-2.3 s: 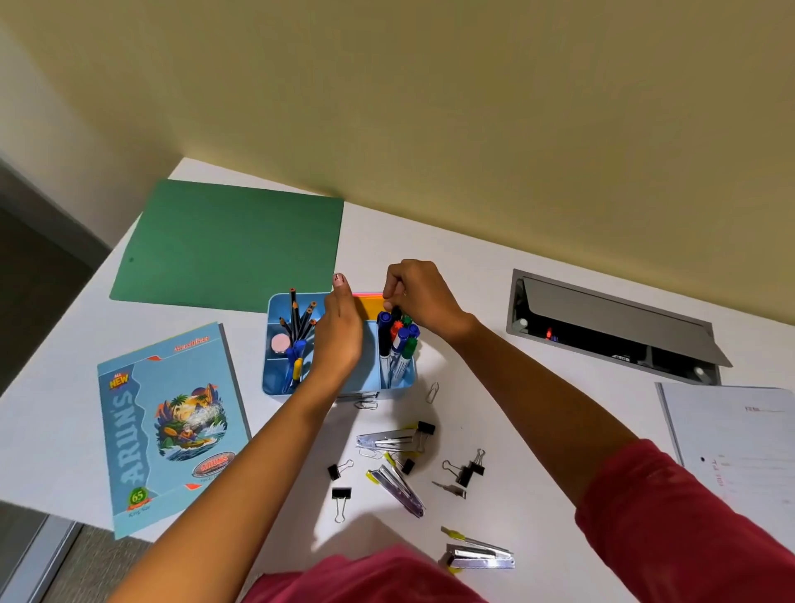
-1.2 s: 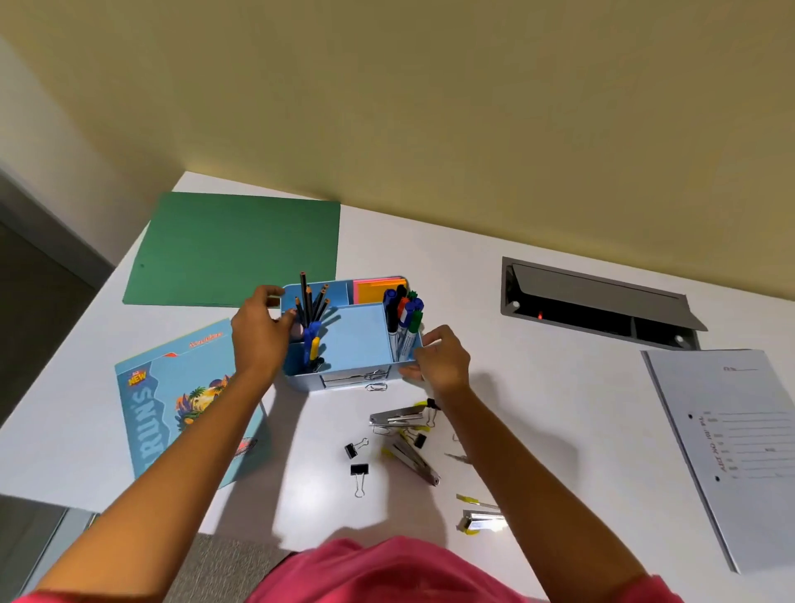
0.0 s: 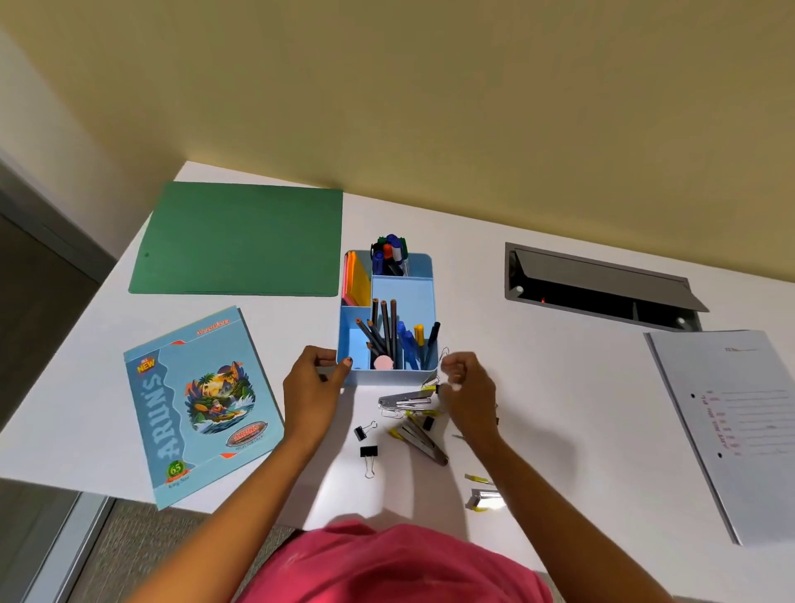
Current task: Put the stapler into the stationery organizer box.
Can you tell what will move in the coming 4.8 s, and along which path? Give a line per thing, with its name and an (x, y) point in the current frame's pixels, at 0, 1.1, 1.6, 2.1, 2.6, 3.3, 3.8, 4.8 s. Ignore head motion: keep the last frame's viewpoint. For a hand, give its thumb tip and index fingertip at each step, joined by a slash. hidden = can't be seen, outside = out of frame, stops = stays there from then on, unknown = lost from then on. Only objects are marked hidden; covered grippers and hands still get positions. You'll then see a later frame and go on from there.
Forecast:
small silver and yellow stapler: (407, 400) (428, 397) (428, 395) (431, 394) (432, 396) (348, 359) stops
bunch of black pencils: (381, 331) (401, 326) (400, 329) (390, 331) stops
left hand: (346, 358)/(338, 359) (387, 351)/(382, 305) (379, 357)/(373, 298) (378, 334)/(370, 300) (342, 377)/(354, 365) (337, 367)/(340, 350) (331, 369)/(336, 350) (329, 378)/(341, 346)
right hand: (450, 390)/(445, 367) (438, 406)/(436, 387) (442, 403)/(438, 392) (437, 404)/(438, 382) (433, 408)/(433, 389) (339, 356)/(363, 345) (339, 368)/(358, 364) (443, 420)/(441, 414)

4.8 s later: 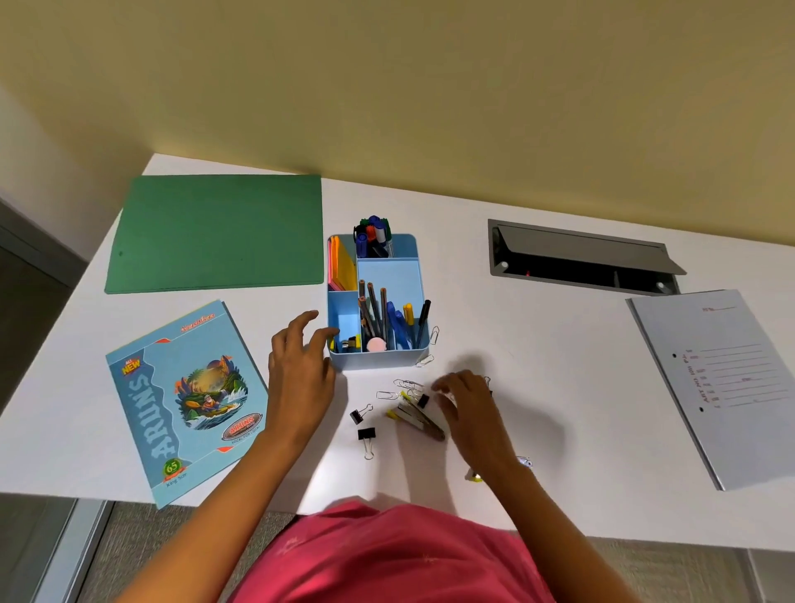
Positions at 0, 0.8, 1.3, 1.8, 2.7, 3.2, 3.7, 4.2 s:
small silver and yellow stapler: (497, 470) (490, 454) (489, 410) (349, 326) (332, 328) (344, 337) (355, 338) (355, 338)
left hand: (321, 364)/(331, 332) (324, 364)/(330, 333) (320, 360)/(327, 315) (294, 334)/(293, 304) (319, 343)/(322, 305) (328, 343)/(328, 314) (340, 341)/(337, 320) (340, 338)/(337, 319)
right hand: (438, 396)/(435, 390) (474, 454)/(466, 438) (475, 416)/(472, 384) (332, 320)/(345, 304) (330, 329)/(343, 320) (345, 304)/(353, 308) (374, 297)/(374, 303) (362, 301)/(355, 293)

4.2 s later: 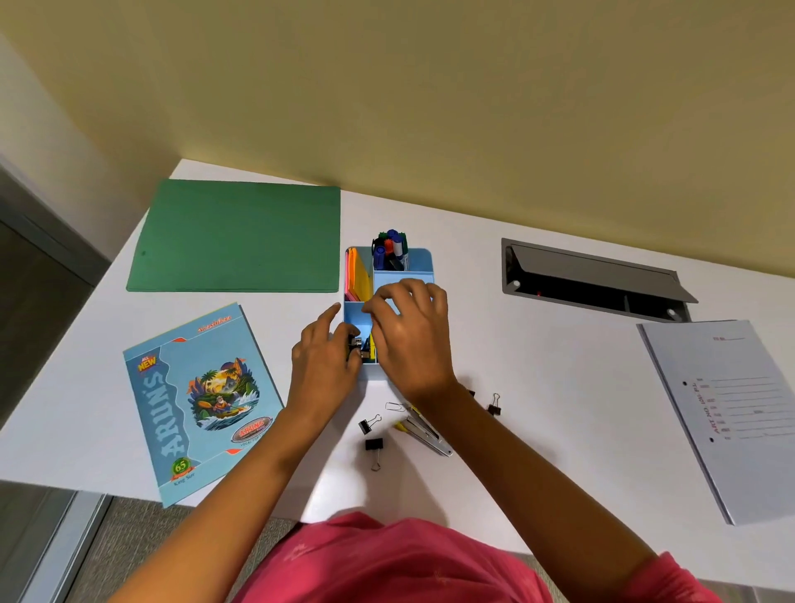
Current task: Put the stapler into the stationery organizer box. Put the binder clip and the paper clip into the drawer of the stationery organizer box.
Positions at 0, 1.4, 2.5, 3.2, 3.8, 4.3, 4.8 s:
small silver and yellow stapler: (424, 433) (422, 405) (344, 304) (348, 327) (343, 323) (353, 311) (353, 311)
left hand: (354, 347)/(351, 328) (333, 355)/(333, 325) (319, 337)/(338, 309) (332, 344)/(346, 313) (344, 341)/(342, 306) (345, 355)/(334, 340) (344, 359)/(352, 321)
right hand: (380, 311)/(374, 303) (426, 427)/(421, 391) (351, 320)/(357, 297) (373, 329)/(363, 313) (367, 333)/(357, 305) (466, 380)/(450, 341) (447, 392)/(436, 365)

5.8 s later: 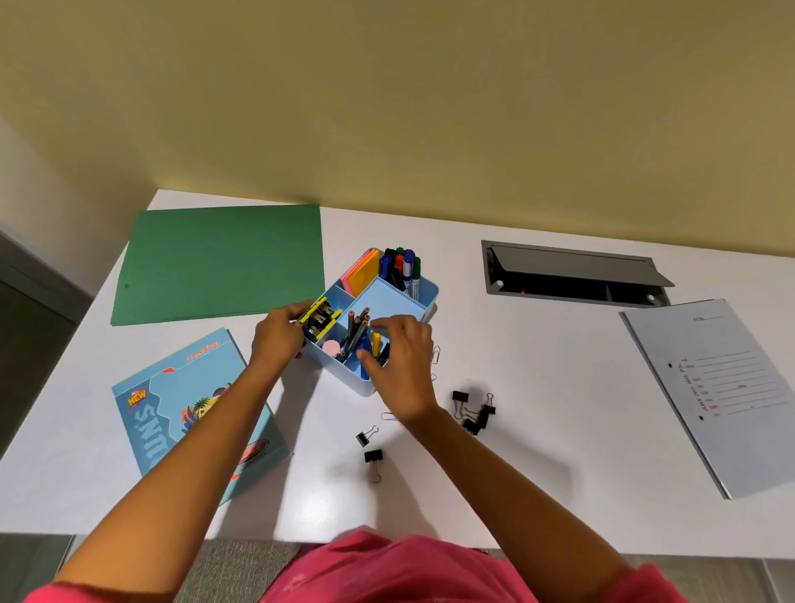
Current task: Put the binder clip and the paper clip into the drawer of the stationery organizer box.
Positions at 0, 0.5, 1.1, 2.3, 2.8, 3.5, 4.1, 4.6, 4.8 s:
bunch of black pencils: (354, 333) (354, 333) (358, 323) (336, 318) (348, 318) (342, 315) (349, 315) (337, 312) (333, 312)
left hand: (292, 328)/(315, 301) (326, 350)/(322, 313) (377, 334)/(355, 303) (310, 334)/(311, 302) (342, 328)/(341, 308) (330, 330)/(325, 310) (332, 324)/(332, 317) (333, 329)/(326, 327) (331, 333)/(325, 315)
right hand: (360, 348)/(375, 322) (370, 351)/(374, 347) (389, 334)/(400, 313) (354, 326)/(363, 321) (364, 317)/(365, 303) (346, 322)/(349, 304) (348, 330)/(358, 303) (339, 321)/(346, 303) (335, 323)/(344, 303)

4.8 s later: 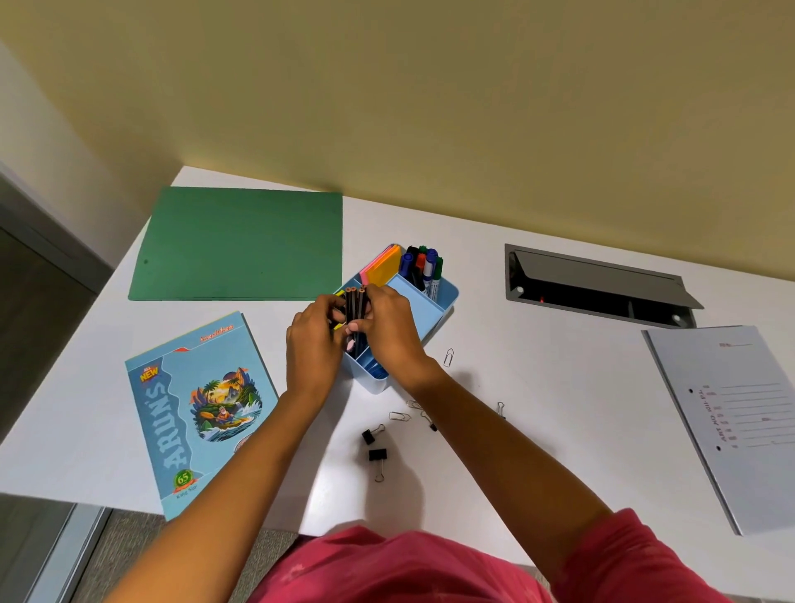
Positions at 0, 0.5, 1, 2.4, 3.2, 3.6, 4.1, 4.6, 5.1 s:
bunch of black pencils: (355, 313) (340, 291) stops
clear plastic organizer drawer: hidden hidden hidden hidden (384, 358) (384, 359) (387, 367) (392, 381) (393, 380)
left hand: (346, 328)/(341, 309) (321, 335)/(298, 322) (345, 345)/(321, 330) (344, 347)/(335, 338) (314, 312)/(320, 300) (286, 357)/(298, 354) (341, 369)/(352, 380) (363, 382)/(370, 386) (362, 382)/(369, 386)
right hand: (350, 318)/(361, 299) (399, 299)/(406, 287) (426, 338)/(414, 328) (431, 352)/(441, 335) (405, 396)/(398, 398) (376, 379)/(373, 368) (376, 391)/(378, 378) (419, 424)/(421, 413) (439, 419)/(437, 411)

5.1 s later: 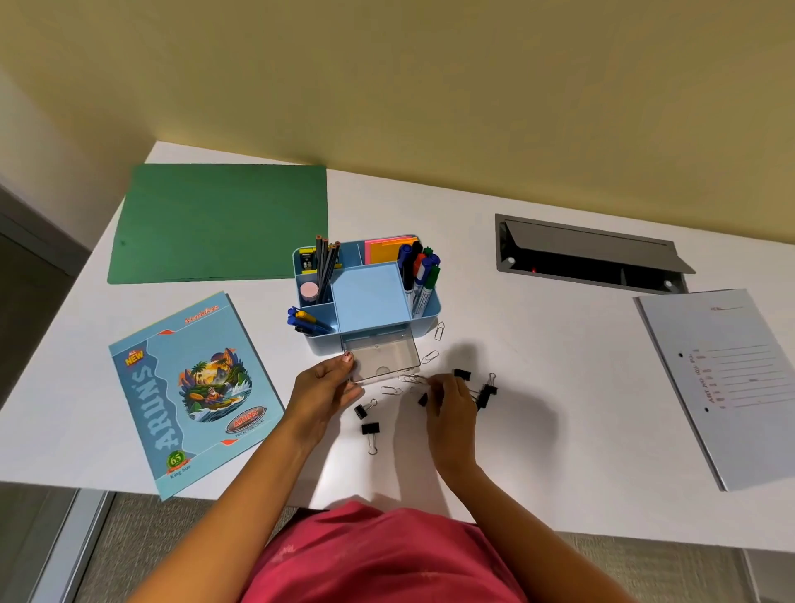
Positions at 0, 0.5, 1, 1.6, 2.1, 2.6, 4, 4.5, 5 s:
black binder clip: (424, 399) (419, 401) (389, 351) (373, 364) stops
black binder clip: (470, 405) (470, 405) (470, 405) (468, 404) (466, 404) (400, 343) (381, 345) stops
black binder clip: (482, 399) (482, 399) (482, 399) (482, 399) (482, 399) (482, 399) (479, 398) (478, 403) (401, 350)
right hand: (431, 392)/(429, 384) (417, 401)/(416, 391) (381, 352)/(387, 339) (468, 401)/(451, 385) (483, 422)/(463, 407) (401, 355)/(397, 335) (479, 410)/(480, 397) (473, 413)/(476, 397) (404, 359)/(399, 340)

